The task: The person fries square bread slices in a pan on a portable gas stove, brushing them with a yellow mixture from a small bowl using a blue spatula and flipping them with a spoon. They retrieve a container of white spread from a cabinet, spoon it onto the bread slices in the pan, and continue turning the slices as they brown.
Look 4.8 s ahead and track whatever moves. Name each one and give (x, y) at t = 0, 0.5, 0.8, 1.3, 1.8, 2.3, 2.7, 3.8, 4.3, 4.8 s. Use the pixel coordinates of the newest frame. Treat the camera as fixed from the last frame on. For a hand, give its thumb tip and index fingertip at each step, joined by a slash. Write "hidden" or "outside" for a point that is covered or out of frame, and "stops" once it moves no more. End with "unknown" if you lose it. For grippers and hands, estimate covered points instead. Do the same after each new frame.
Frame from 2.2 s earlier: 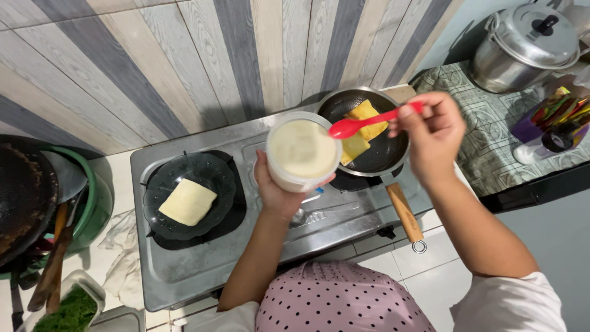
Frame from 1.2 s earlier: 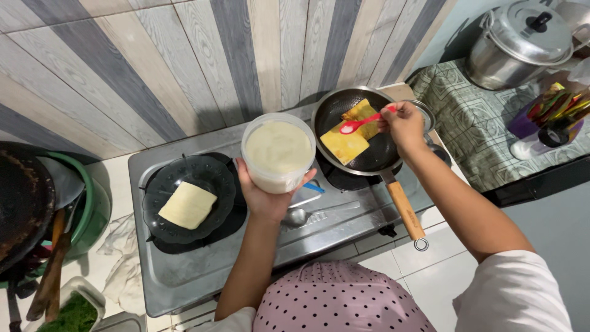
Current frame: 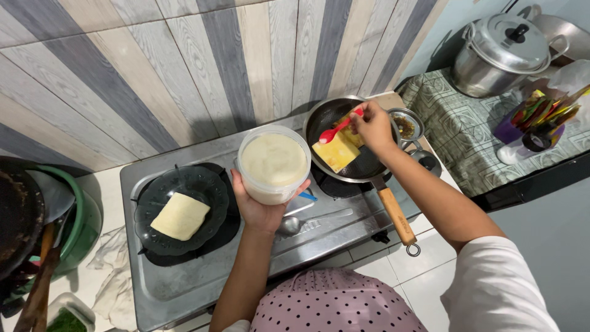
clear plastic tub of white spread: (274, 164) (275, 164) (280, 163) (289, 160) (298, 164) (296, 167) (281, 166) (287, 165) (288, 163) (280, 165)
red plastic spoon: (340, 126) (353, 119) (363, 123) (363, 138) (345, 136) (361, 123) (354, 143) (364, 138) (374, 132) (354, 117)
left hand: (231, 170)/(266, 146) (233, 168)/(269, 145) (239, 167)/(273, 145) (244, 163)/(280, 142) (255, 164)/(292, 146) (254, 168)/(289, 151) (240, 170)/(274, 150) (244, 167)/(280, 147) (246, 164)/(283, 145) (239, 168)/(275, 147)
right hand: (351, 115)/(354, 114) (365, 109)/(369, 108) (376, 111)/(380, 110) (375, 126)/(378, 124) (369, 125)/(373, 118) (387, 112)/(387, 112) (367, 129)/(369, 128) (376, 126)/(378, 125) (386, 120)/(389, 120) (365, 105)/(371, 105)

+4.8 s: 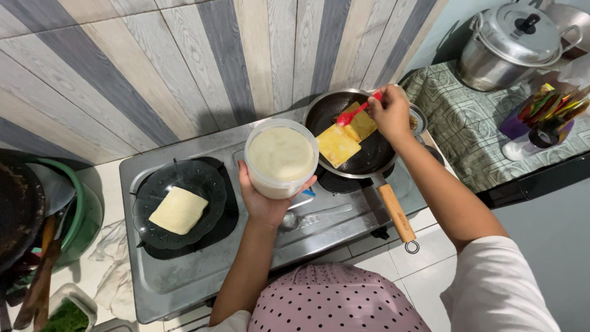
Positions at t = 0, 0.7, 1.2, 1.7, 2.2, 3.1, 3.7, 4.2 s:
clear plastic tub of white spread: (281, 159) (279, 157) (294, 157) (292, 160) (283, 160) (296, 160) (288, 161) (289, 161)
red plastic spoon: (359, 110) (347, 124) (344, 128) (364, 106) (348, 128) (340, 118) (367, 117) (361, 117)
left hand: (239, 161)/(276, 140) (235, 162)/(273, 140) (249, 158)/(288, 139) (248, 162)/(284, 142) (240, 164)/(277, 143) (253, 160)/(289, 142) (244, 162)/(281, 141) (244, 163)/(281, 141)
right hand: (371, 97)/(376, 97) (357, 114)/(360, 111) (373, 112)/(378, 106) (388, 96)/(391, 95) (359, 121)/(362, 118) (366, 104)/(367, 102) (379, 106)/(384, 105) (372, 107)/(376, 105)

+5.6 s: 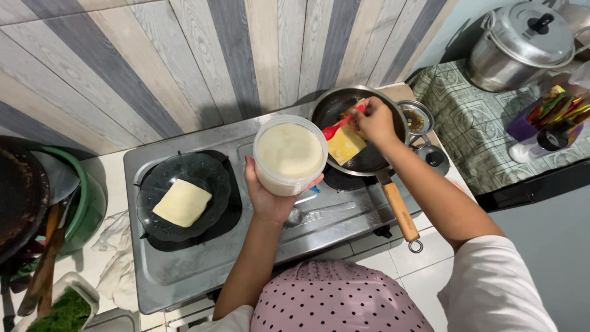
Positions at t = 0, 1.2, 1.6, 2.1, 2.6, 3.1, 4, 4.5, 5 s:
clear plastic tub of white spread: (289, 155) (311, 155) (299, 153) (299, 153) (295, 152) (300, 152) (303, 151) (300, 152) (307, 154)
red plastic spoon: (343, 122) (375, 109) (362, 135) (355, 137) (355, 139) (375, 128) (378, 127) (376, 99) (349, 116)
left hand: (244, 157)/(282, 136) (266, 154)/(305, 137) (255, 159)/(290, 137) (254, 158)/(290, 136) (251, 157)/(287, 135) (255, 156)/(291, 134) (259, 154)/(297, 133) (256, 156)/(295, 135) (263, 156)/(301, 136)
right hand: (355, 110)/(358, 109) (400, 97)/(399, 97) (374, 123)/(377, 120) (364, 126)/(366, 123) (364, 126)/(368, 122) (384, 115)/(387, 112) (386, 114)/(391, 111) (398, 86)/(402, 83) (372, 101)/(376, 94)

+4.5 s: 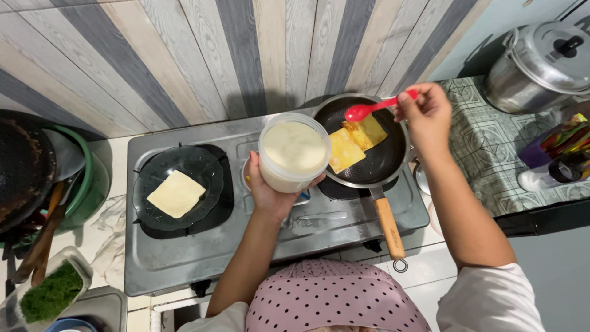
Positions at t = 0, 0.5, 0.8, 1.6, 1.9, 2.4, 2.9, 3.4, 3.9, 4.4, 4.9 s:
red plastic spoon: (378, 106) (346, 120) (368, 110) (368, 118) (367, 120) (368, 123) (371, 133) (355, 122) (378, 100) (347, 125) (369, 120)
right hand: (401, 95)/(406, 92) (370, 108)/(374, 101) (385, 96)/(390, 95) (381, 107)/(386, 105) (380, 108)/(385, 106) (379, 112)/(384, 111) (383, 119)/(388, 116) (367, 112)/(371, 109) (403, 90)/(409, 87) (373, 110)/(377, 103) (384, 109)/(388, 107)

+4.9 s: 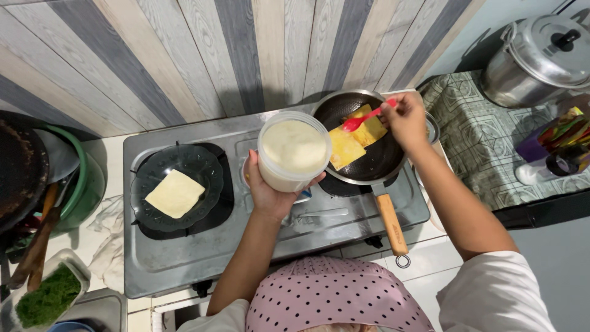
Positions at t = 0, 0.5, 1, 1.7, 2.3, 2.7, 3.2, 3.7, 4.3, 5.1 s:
clear plastic tub of white spread: (294, 150) (293, 150) (292, 152) (304, 160) (301, 159) (302, 157) (300, 158) (308, 171) (276, 240) (197, 232)
red plastic spoon: (368, 115) (363, 119) (372, 112) (342, 139) (391, 109) (384, 114) (383, 113) (340, 152) (269, 240) (191, 222)
left hand: (246, 150)/(288, 133) (247, 150)/(287, 132) (246, 151)/(287, 133) (257, 157)/(301, 142) (255, 158)/(297, 141) (255, 156)/(296, 138) (253, 155)/(295, 138) (260, 168)/(304, 151) (234, 251)/(266, 216) (161, 251)/(193, 259)
right hand: (383, 104)/(387, 102) (376, 112)/(379, 108) (391, 101)/(395, 100) (366, 124)/(370, 116) (407, 98)/(411, 97) (397, 101)/(403, 98) (394, 102)/(401, 99) (365, 145)/(370, 140) (278, 238)/(265, 227) (202, 207)/(201, 207)

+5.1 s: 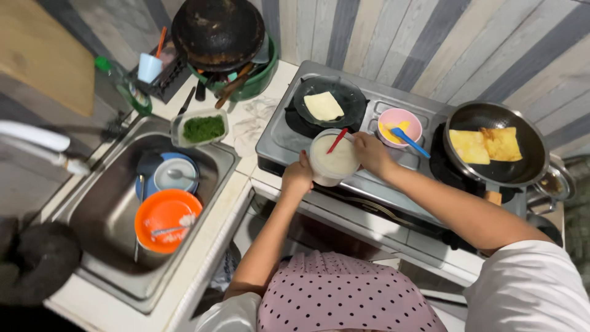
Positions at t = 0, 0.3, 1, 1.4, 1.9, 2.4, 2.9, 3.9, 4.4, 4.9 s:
metal spoon: (459, 191) (459, 191) (406, 179) (430, 193) (579, 199) (573, 182) (583, 164) outside outside (569, 167)
browned square bread slice: (502, 144) (502, 144) (502, 144) (502, 144) (502, 144) (502, 144) (502, 144) (552, 141) (550, 151) (537, 154)
left hand: (302, 153)/(311, 177) (303, 149)/(305, 172) (333, 197)/(328, 210) (354, 213)/(350, 224) (438, 215)/(434, 223) (484, 187)/(482, 194) (543, 147)/(534, 145) (541, 142)/(538, 133) (563, 147)/(553, 139) (579, 120)/(581, 114)
right hand: (356, 139)/(349, 141) (352, 138)/(348, 140) (414, 193)/(418, 187) (440, 211)/(444, 209) outside (583, 190)/(578, 187) (588, 175)/(584, 174) outside outside (573, 175)/(568, 173)

